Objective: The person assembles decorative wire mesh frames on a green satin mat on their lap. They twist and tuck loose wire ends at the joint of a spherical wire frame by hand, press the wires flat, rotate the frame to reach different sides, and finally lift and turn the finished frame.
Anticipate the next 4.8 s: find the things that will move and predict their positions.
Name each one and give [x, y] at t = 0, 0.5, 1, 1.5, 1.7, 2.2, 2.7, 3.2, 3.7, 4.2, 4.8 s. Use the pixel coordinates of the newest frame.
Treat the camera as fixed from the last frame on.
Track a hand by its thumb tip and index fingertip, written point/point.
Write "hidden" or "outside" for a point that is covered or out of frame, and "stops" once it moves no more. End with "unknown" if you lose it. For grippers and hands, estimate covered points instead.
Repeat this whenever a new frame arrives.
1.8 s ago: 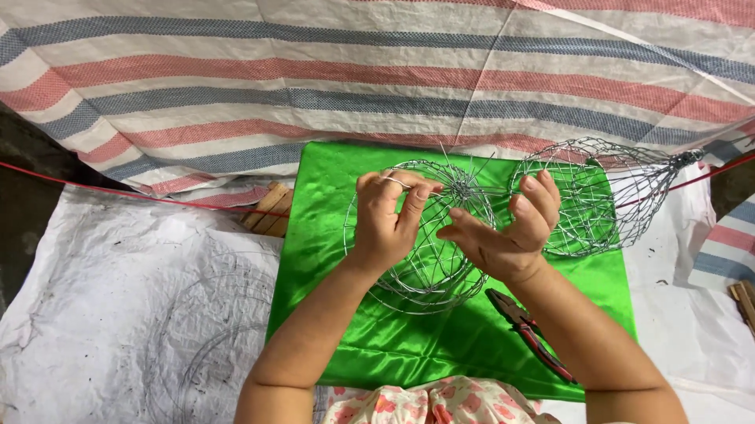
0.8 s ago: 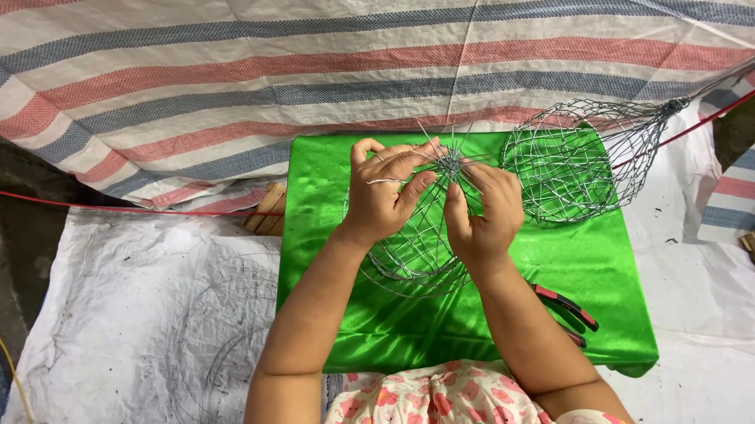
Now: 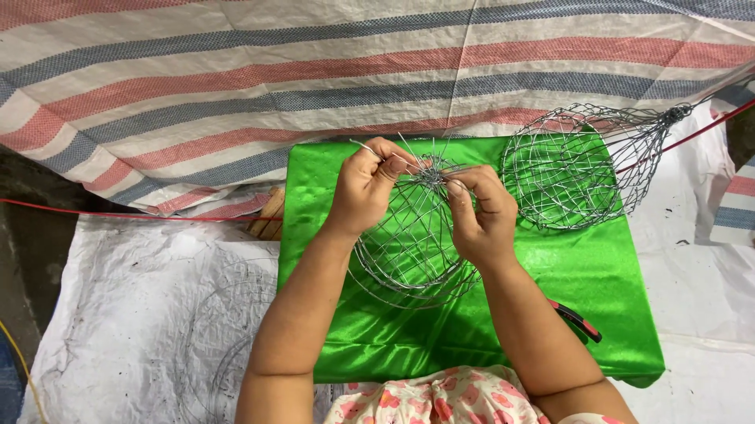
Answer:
round wire mesh frame with loose ends: [415, 230] [413, 236] [416, 237] [412, 250] [412, 242] [427, 232] [431, 227] [422, 236] [423, 239] [418, 233] [419, 235]
left hand: [404, 159]/[410, 165] [424, 151]/[428, 137] [419, 141]/[418, 136] [443, 175]/[438, 174] [432, 171]/[430, 164] [433, 200]/[428, 174] [433, 183]/[426, 172] [425, 196]/[428, 181] [425, 206]/[433, 188] [431, 210]/[432, 192] [427, 206]/[425, 204]
right hand: [451, 181]/[446, 182] [440, 185]/[436, 183] [442, 187]/[437, 186] [437, 203]/[432, 200] [472, 190]/[462, 168] [446, 160]/[445, 148] [428, 212]/[437, 206] [433, 224]/[448, 194] [412, 223]/[430, 175] [416, 219]/[433, 181] [435, 202]/[438, 186]

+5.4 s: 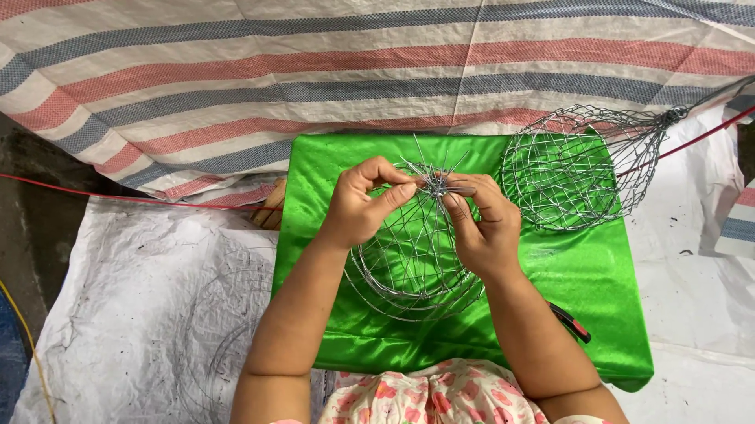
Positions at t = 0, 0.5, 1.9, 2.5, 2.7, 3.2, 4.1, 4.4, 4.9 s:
left hand: [411, 188]/[409, 185] [427, 189]/[420, 170] [428, 197]/[433, 173] [434, 198]/[438, 184] [433, 203]/[433, 176] [356, 228]/[341, 176] [422, 255]/[374, 169] [468, 235]/[399, 166] [454, 235]/[392, 173]
right hand: [446, 193]/[444, 189] [449, 203]/[446, 192] [430, 192]/[432, 187] [434, 186]/[435, 188] [435, 191]/[434, 182] [429, 252]/[446, 173] [450, 208]/[446, 144] [480, 160]/[424, 149] [467, 185]/[417, 160]

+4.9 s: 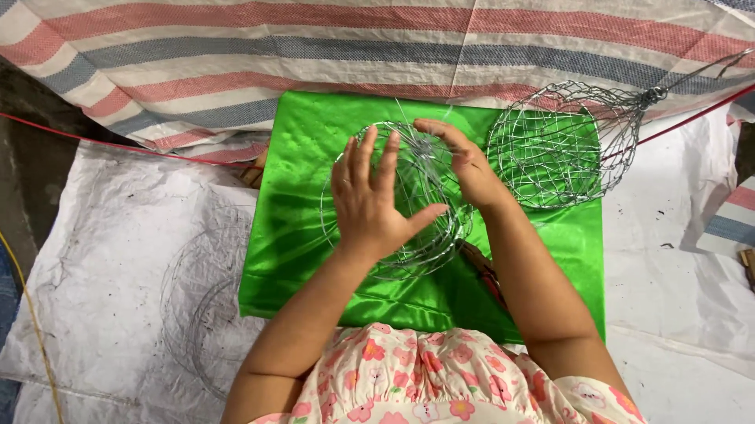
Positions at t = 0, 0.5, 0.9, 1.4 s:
round wire mesh frame with loose ends: [399, 198] [403, 199] [408, 211] [484, 197]
left hand: [448, 206]/[393, 135] [422, 251]/[373, 158] [344, 235]/[329, 167] [341, 267]/[331, 184]
right hand: [468, 153]/[418, 128] [434, 250]/[449, 146] [436, 241]/[468, 164] [584, 229]/[574, 157]

